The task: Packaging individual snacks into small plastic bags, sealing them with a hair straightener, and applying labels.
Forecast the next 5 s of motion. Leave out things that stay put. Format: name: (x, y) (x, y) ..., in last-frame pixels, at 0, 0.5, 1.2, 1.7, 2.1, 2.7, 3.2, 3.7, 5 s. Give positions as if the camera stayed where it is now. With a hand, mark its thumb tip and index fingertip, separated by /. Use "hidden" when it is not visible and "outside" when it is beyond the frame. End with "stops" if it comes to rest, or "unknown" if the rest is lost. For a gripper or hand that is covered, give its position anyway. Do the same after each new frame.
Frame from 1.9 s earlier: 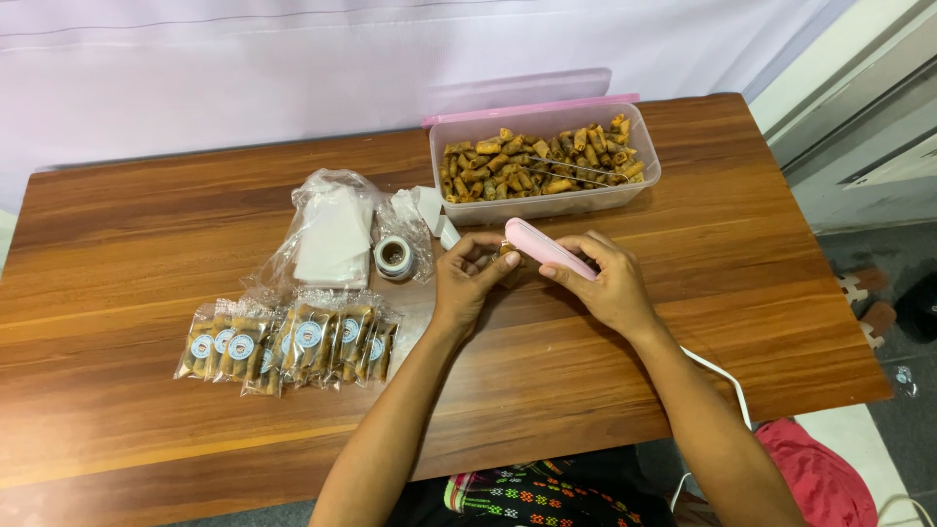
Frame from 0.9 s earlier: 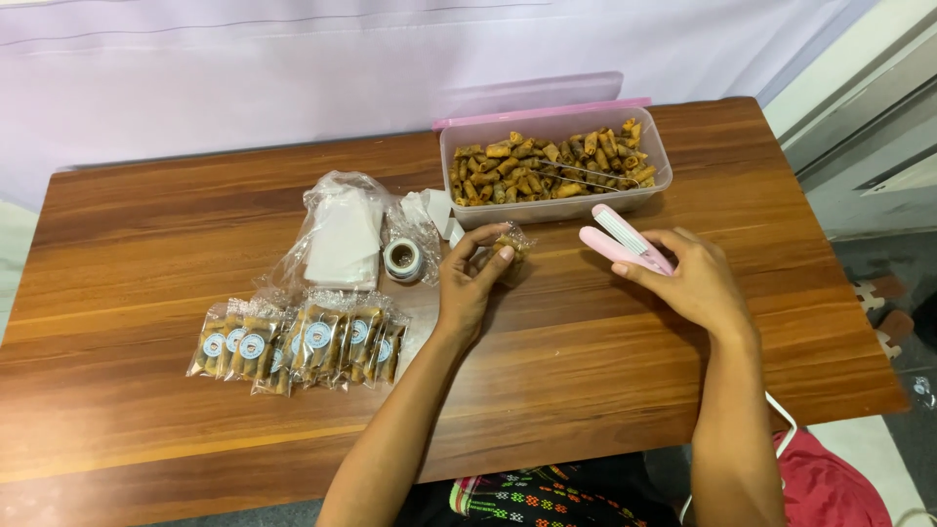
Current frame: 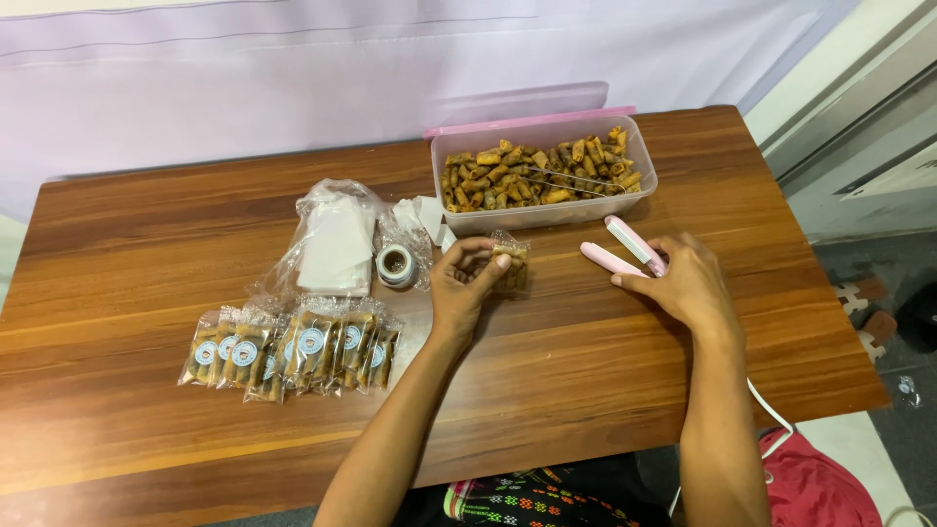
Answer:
pink hair straightener: (641, 263) (655, 278) stops
small clear packet of snacks: (509, 263) (501, 259) (462, 312) (462, 313) (469, 318) stops
roll of sticker labels: (395, 266) (395, 266) (395, 266) (395, 266) (395, 266) (390, 257) (427, 254) (426, 266) (388, 258)
round blue sticker label: hidden hidden hidden hidden hidden hidden hidden (430, 262) (430, 287)
left hand: (507, 260)/(491, 242) (502, 253)/(487, 239) (458, 326)/(447, 303) (460, 329)/(462, 317) (455, 321)/(454, 311) (413, 279)/(403, 280) (435, 273)/(416, 274) (428, 268)/(407, 273) (406, 270)/(397, 260)
right hand: (619, 284)/(649, 251) (511, 283)/(515, 247) (479, 330)/(484, 283) (479, 328)/(468, 318) (480, 320)/(468, 305) (433, 281)/(427, 262) (443, 265)/(443, 238) (442, 277)/(440, 262) (441, 291)/(438, 288)

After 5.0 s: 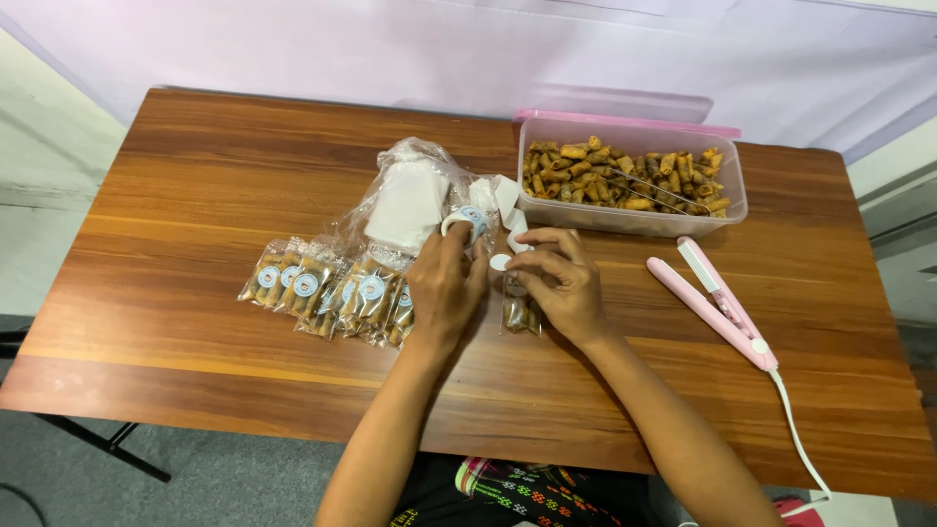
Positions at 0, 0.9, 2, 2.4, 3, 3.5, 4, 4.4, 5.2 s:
round blue sticker label: (501, 262) (533, 280) (525, 302) stops
left hand: (478, 240)/(473, 229) (509, 258)/(507, 257) (517, 296)/(506, 297) (521, 306)/(509, 303) (517, 312)/(509, 301) (516, 312)/(508, 297) (511, 300)/(510, 290) (514, 300)/(511, 291) (517, 291)/(502, 260)
right hand: (510, 268)/(509, 264) (538, 277)/(540, 271) (528, 300)/(528, 292) (526, 301)/(526, 292) (531, 296)/(531, 291) (528, 300)/(537, 257) (539, 292)/(540, 256) (541, 288)/(540, 256) (532, 302)/(543, 260)

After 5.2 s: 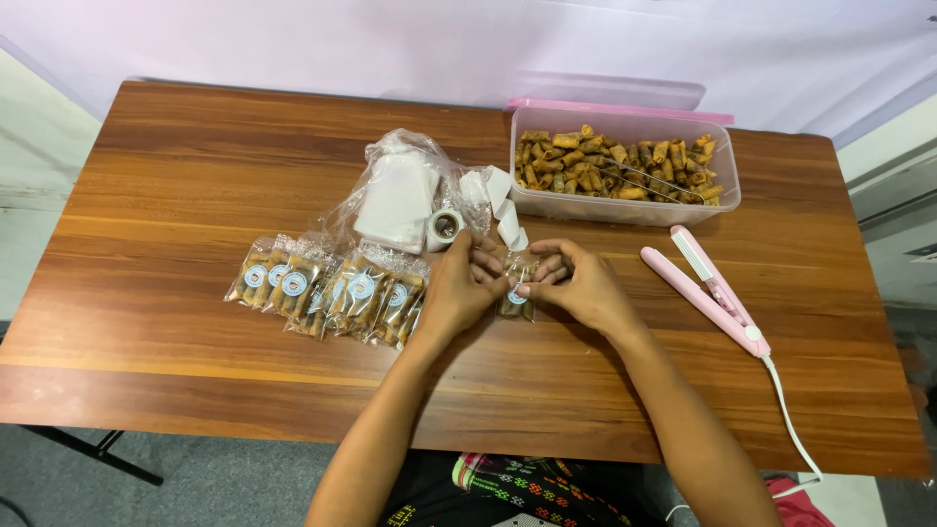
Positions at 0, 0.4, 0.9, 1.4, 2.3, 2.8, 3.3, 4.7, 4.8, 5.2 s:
small clear packet of snacks: (518, 288) (519, 281) (523, 270) (520, 274) (530, 260) (525, 266) (441, 320) (403, 320) (405, 322) (415, 317)
round blue sticker label: (517, 294) (520, 286) (521, 272) (522, 274) (531, 262) (529, 266) (446, 318) (408, 318) (410, 320) hidden
left hand: (508, 284)/(492, 253) (520, 261)/(515, 252) (530, 284)/(511, 261) (517, 254)/(519, 253) (524, 286)/(512, 248) (526, 298)/(515, 259) (447, 355)/(424, 329) (419, 340)/(396, 328) (418, 336)/(398, 324) (393, 266)/(395, 246)
right hand: (524, 295)/(533, 252) (526, 271)/(526, 253) (532, 264)/(534, 239) (522, 278)/(533, 231) (532, 249)/(542, 225) (535, 253)/(538, 230) (445, 311)/(445, 284) (406, 311)/(412, 275) (407, 305)/(413, 274) (422, 227)/(431, 220)

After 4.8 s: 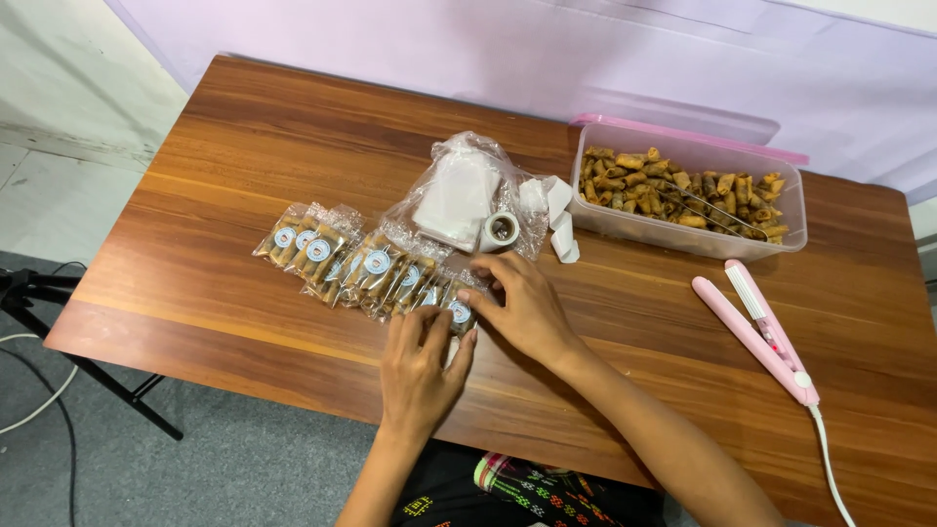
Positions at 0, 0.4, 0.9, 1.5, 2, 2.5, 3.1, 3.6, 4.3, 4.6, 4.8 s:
small clear plastic bag: hidden hidden hidden (516, 233) (615, 251) (612, 256) (617, 259) (615, 267) (621, 259) (617, 271) (610, 268)
left hand: (471, 328)/(453, 314) (460, 257)/(465, 237) (464, 239)/(455, 208) (485, 218)/(470, 200) (617, 216)/(615, 211) (610, 242)/(606, 229) (626, 253)/(618, 237) stops
right hand: (462, 297)/(471, 268) (490, 223)/(499, 218) (482, 203)/(495, 205) (507, 194)/(506, 196) (624, 253)/(621, 244) (619, 254)/(619, 245) (627, 253)/(624, 246) (616, 255)/(618, 251) (609, 263)/(620, 246) (633, 251)/(624, 243) (621, 260)/(622, 252)

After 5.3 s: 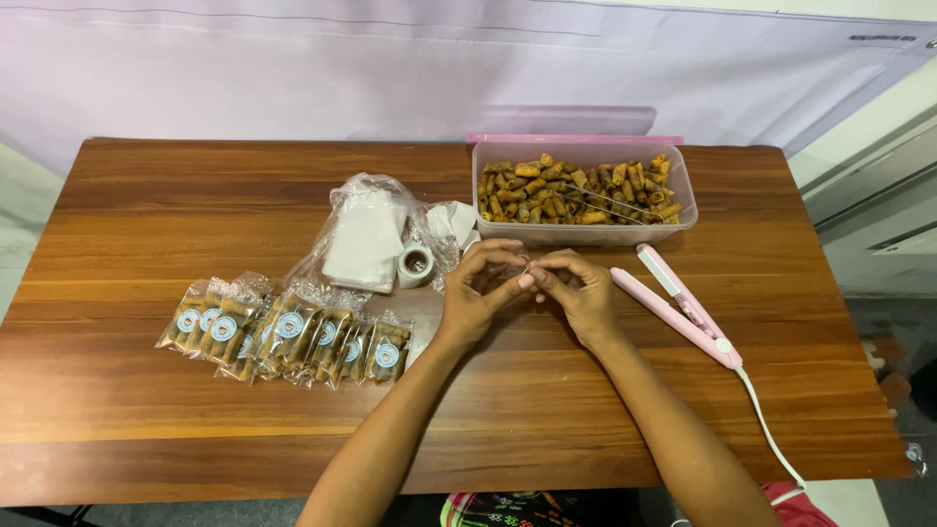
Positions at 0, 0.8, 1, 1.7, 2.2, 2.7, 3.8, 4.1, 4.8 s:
small clear plastic bag: (527, 277) (525, 269) (525, 266) (528, 264) (527, 261) (519, 254) stops
metal tongs: (612, 205) (612, 205) (612, 205) (612, 205) (612, 205) (612, 205) (605, 201) (630, 197) (622, 190)
left hand: (537, 280)/(526, 262) (526, 271)/(518, 264) (527, 274)/(522, 265) (522, 271)/(515, 266) (526, 270)/(520, 269) (522, 264)/(516, 261) stops
right hand: (533, 269)/(532, 263) (533, 270)/(532, 263) (534, 270)/(534, 263) (534, 272)/(534, 265) (556, 256)/(542, 248) (568, 240)/(570, 228) (629, 224)/(640, 201) (658, 200)/(677, 188) (629, 192)/(643, 180)

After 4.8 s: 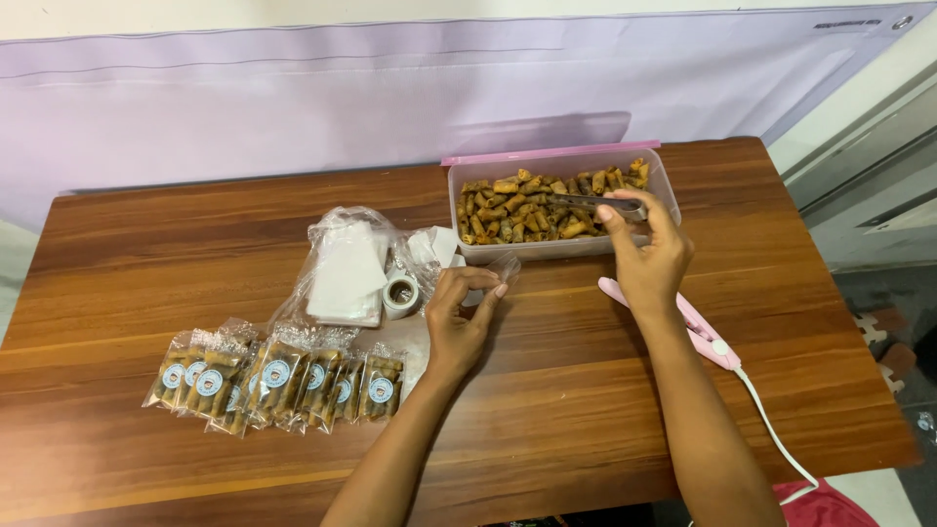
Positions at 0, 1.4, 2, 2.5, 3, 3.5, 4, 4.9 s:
metal tongs: (597, 203) (609, 212) (621, 207) (630, 209) (605, 224) (590, 232) (577, 233) (568, 236)
small fried snack roll: hidden hidden (551, 219) (553, 224) (534, 248) (524, 261) (507, 266) (495, 273)
left hand: (504, 286)/(497, 285) (501, 281)/(495, 282) (500, 280)/(494, 282) (515, 277)/(508, 277) (511, 277)/(505, 274) (520, 285)/(507, 273) (495, 274)/(479, 266) (491, 275)/(467, 245)
right hand: (603, 207)/(616, 193) (631, 209)/(644, 185) (645, 200)/(660, 185) (666, 194)/(676, 182) (641, 205)/(648, 191) (620, 214)/(628, 197) (606, 216)/(610, 203) (599, 227)/(603, 204)

